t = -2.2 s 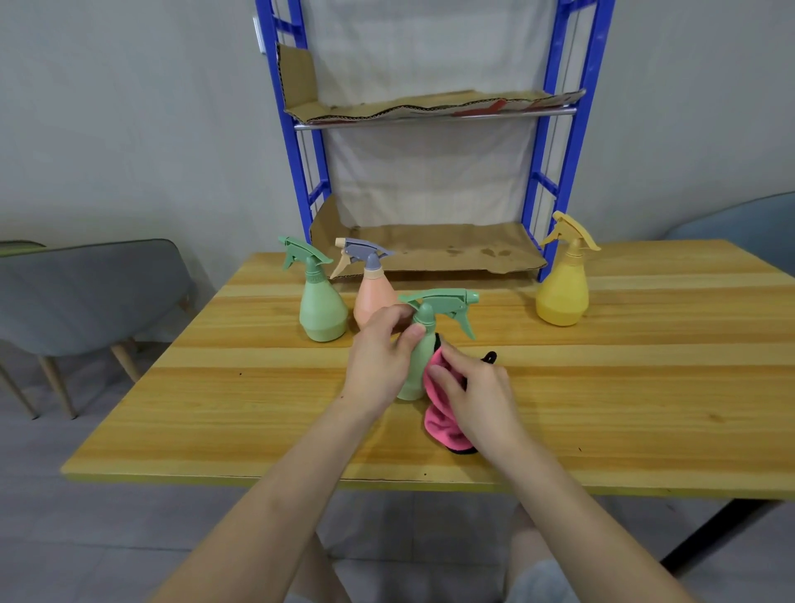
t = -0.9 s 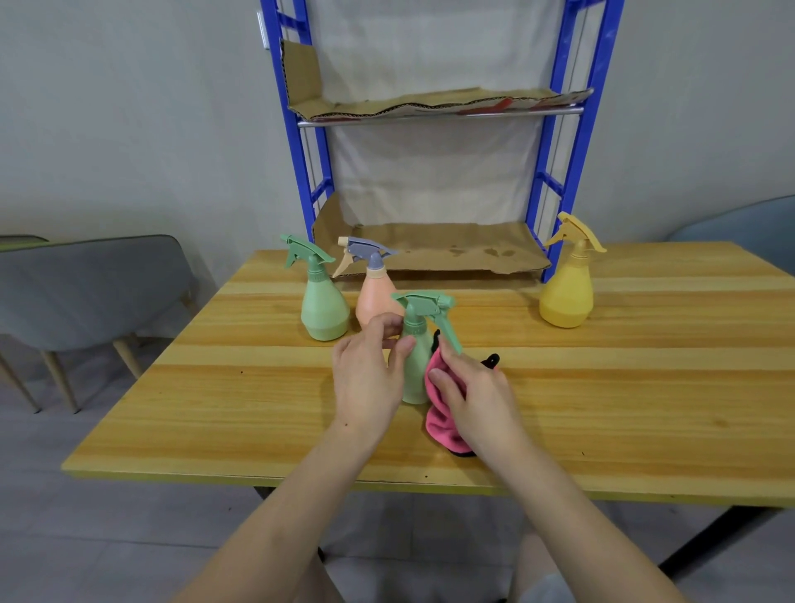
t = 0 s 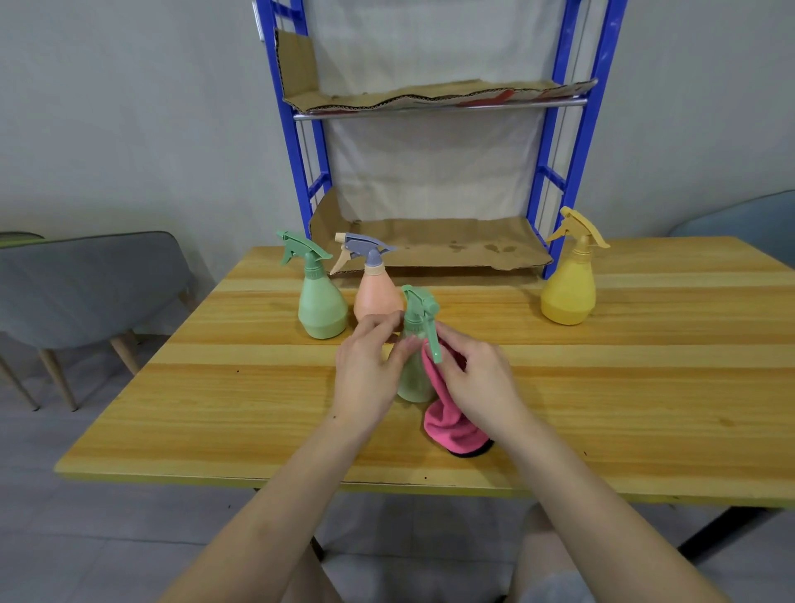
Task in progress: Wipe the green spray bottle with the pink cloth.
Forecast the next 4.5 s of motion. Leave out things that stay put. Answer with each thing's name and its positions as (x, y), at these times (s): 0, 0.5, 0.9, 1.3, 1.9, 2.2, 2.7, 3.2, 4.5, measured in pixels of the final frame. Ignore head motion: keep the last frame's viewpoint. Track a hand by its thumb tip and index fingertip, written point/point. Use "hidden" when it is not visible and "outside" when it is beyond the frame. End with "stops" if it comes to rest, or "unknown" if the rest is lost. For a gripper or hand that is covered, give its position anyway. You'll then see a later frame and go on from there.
left hand: (416, 336)/(403, 307) (411, 343)/(409, 318) (409, 340)/(402, 319) (406, 342)/(401, 312) (413, 342)/(409, 313) (414, 344)/(406, 317) (408, 346)/(404, 324) (408, 345)/(404, 321) (406, 339)/(398, 312)
right hand: (433, 340)/(428, 314) (436, 344)/(432, 317) (434, 355)/(433, 320) (449, 359)/(433, 356) (439, 355)/(431, 332) (440, 370)/(436, 342) (433, 374)/(439, 331) (426, 383)/(439, 335) (430, 371)/(437, 338)

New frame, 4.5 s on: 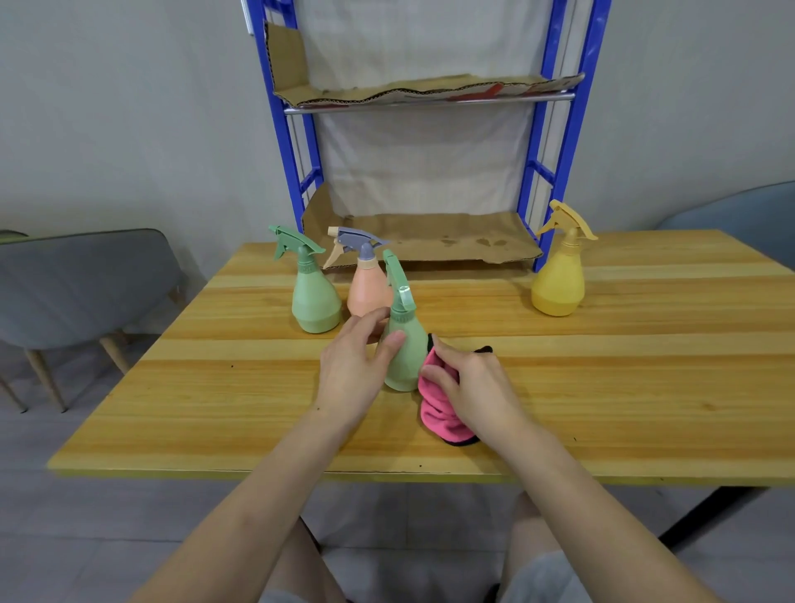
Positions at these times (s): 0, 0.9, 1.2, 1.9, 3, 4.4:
green spray bottle: (405, 337) (409, 340) (407, 340) (404, 319) (436, 288) (452, 286)
pink cloth with black edge: (437, 403) (438, 401) (433, 394) (444, 398) (452, 391) (460, 399)
left hand: (399, 330)/(391, 304) (405, 333)/(395, 308) (402, 336)/(395, 311) (376, 287)/(393, 286) (408, 241)/(420, 257) (434, 237)/(447, 250)
right hand: (423, 362)/(429, 329) (434, 361)/(434, 329) (422, 349)/(425, 310) (459, 344)/(454, 317) (487, 310)/(463, 289) (478, 319)/(472, 277)

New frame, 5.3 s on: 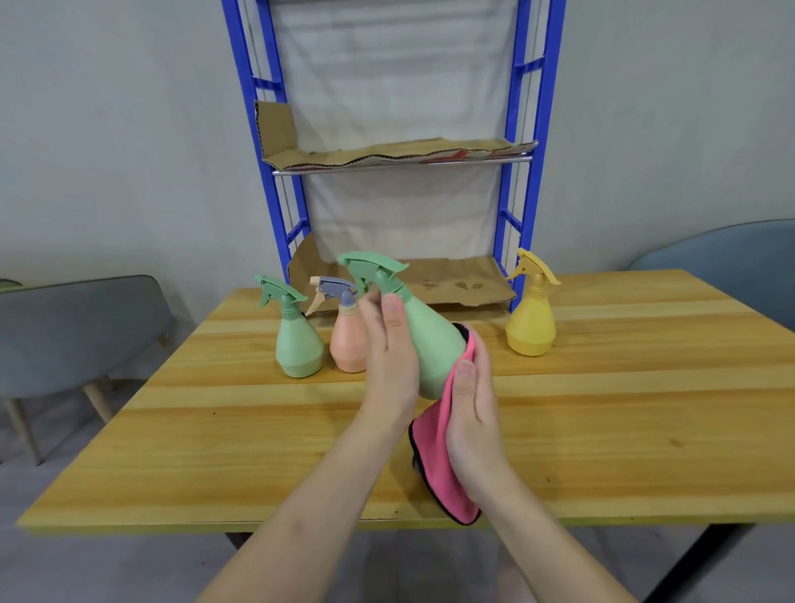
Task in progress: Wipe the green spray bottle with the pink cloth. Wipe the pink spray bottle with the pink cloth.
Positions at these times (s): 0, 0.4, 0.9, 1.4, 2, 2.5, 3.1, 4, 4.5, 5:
green spray bottle: (420, 329) (419, 331) (424, 318) (461, 337) (551, 339) (538, 339) stops
pink cloth with black edge: (436, 438) (439, 440) (441, 440) (531, 414) (602, 412) (551, 407) (400, 380) (424, 369) (425, 379) (415, 398)
pink spray bottle: (349, 332) (349, 332) (349, 332) (349, 332) (349, 332) (349, 332) (349, 332) (360, 343) (382, 385) (379, 385)
left hand: (391, 297)/(408, 302) (408, 300)/(410, 291) (405, 283)/(408, 277) (452, 310)/(444, 312) (573, 327)/(537, 316) (484, 344)/(474, 328) (307, 285)/(305, 280) (339, 285)/(344, 285) (341, 321)/(346, 316) (338, 322)/(346, 320)
right hand: (466, 355)/(462, 324) (450, 365)/(451, 320) (459, 349)/(456, 322) (552, 337)/(545, 322) (635, 345)/(634, 328) (566, 338)/(562, 319) (416, 307)/(409, 291) (440, 293)/(433, 277) (401, 310)/(385, 293) (365, 328)/(357, 324)

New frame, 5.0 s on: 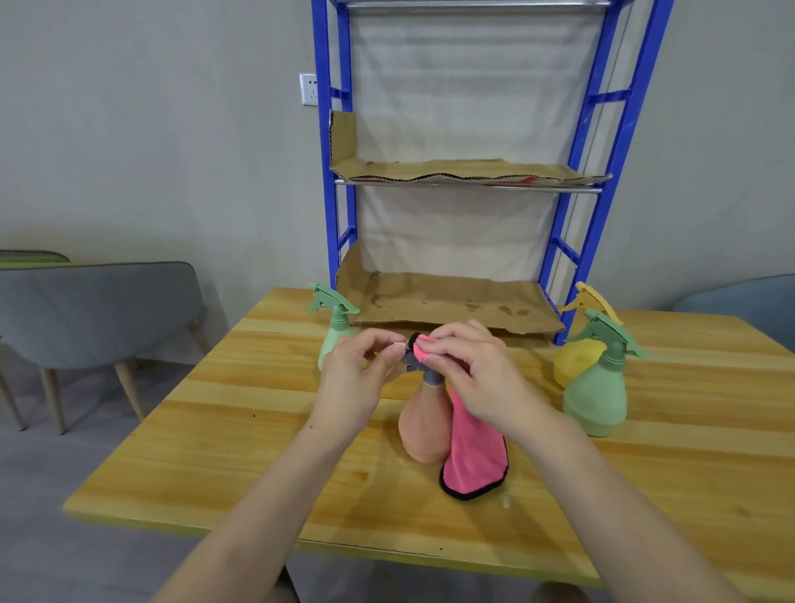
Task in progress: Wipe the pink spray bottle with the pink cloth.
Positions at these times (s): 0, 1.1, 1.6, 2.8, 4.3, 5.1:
pink cloth with black edge: (473, 433) (488, 427) (476, 442) (465, 424) (462, 404) (464, 413)
right hand: (427, 354)/(417, 348) (430, 337)/(418, 330) (446, 360)/(439, 360) (449, 352)/(438, 341) (417, 371)/(425, 367) (417, 370)/(424, 370)

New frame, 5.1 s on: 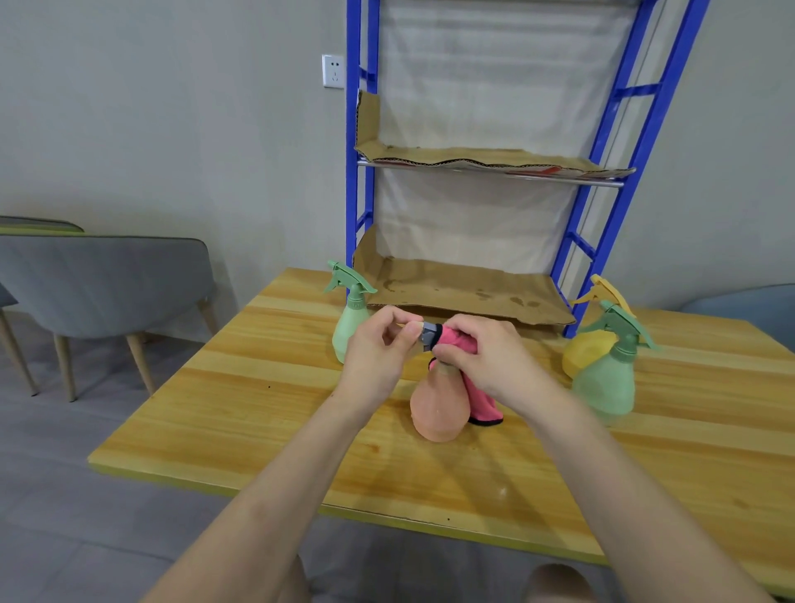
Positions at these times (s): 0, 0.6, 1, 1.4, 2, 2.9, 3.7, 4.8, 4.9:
pink cloth with black edge: (477, 392) (463, 349) (479, 393) (461, 349) (469, 357) (477, 391) stops
right hand: (434, 348)/(440, 348) (427, 346)/(437, 343) (459, 344)/(442, 346) (442, 356)/(443, 341) (448, 359)/(443, 341) (447, 357)/(445, 343) (471, 350)/(453, 354) (458, 362)/(455, 352) (460, 358)/(455, 353)

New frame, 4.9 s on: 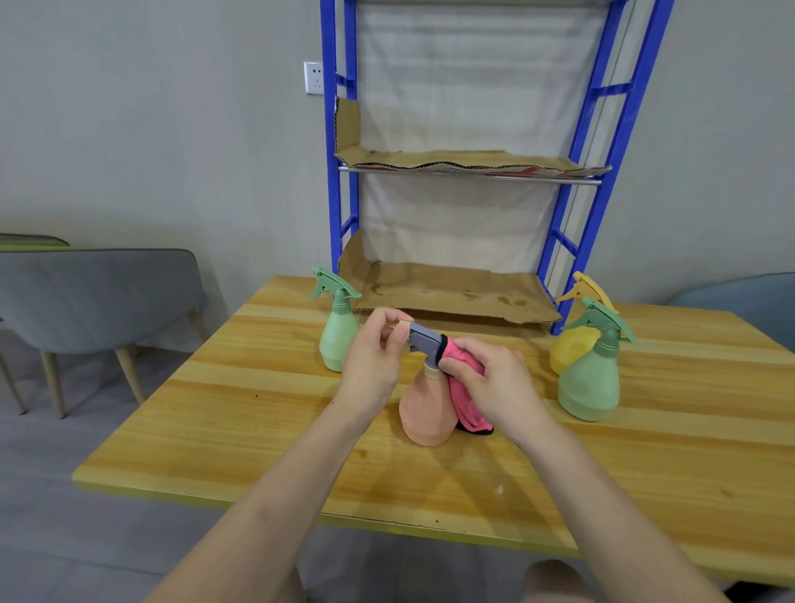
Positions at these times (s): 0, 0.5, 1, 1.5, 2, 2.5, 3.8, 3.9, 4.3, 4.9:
pink cloth with black edge: (463, 393) (468, 392) (478, 390) (451, 370) (444, 375) (446, 376) (452, 394) (454, 402) (446, 357) (451, 388)
left hand: (404, 322)/(412, 325) (422, 328)/(410, 317) (427, 340)/(436, 326) (436, 336)/(448, 322) stops
right hand: (444, 360)/(438, 355) (464, 353)/(456, 354) (483, 331)/(486, 330) (452, 357)/(448, 331) (444, 354)/(441, 345) (449, 357)/(444, 340) (457, 369)/(450, 355) (458, 376)/(453, 361) (452, 361)/(445, 352) (447, 352)/(439, 353)

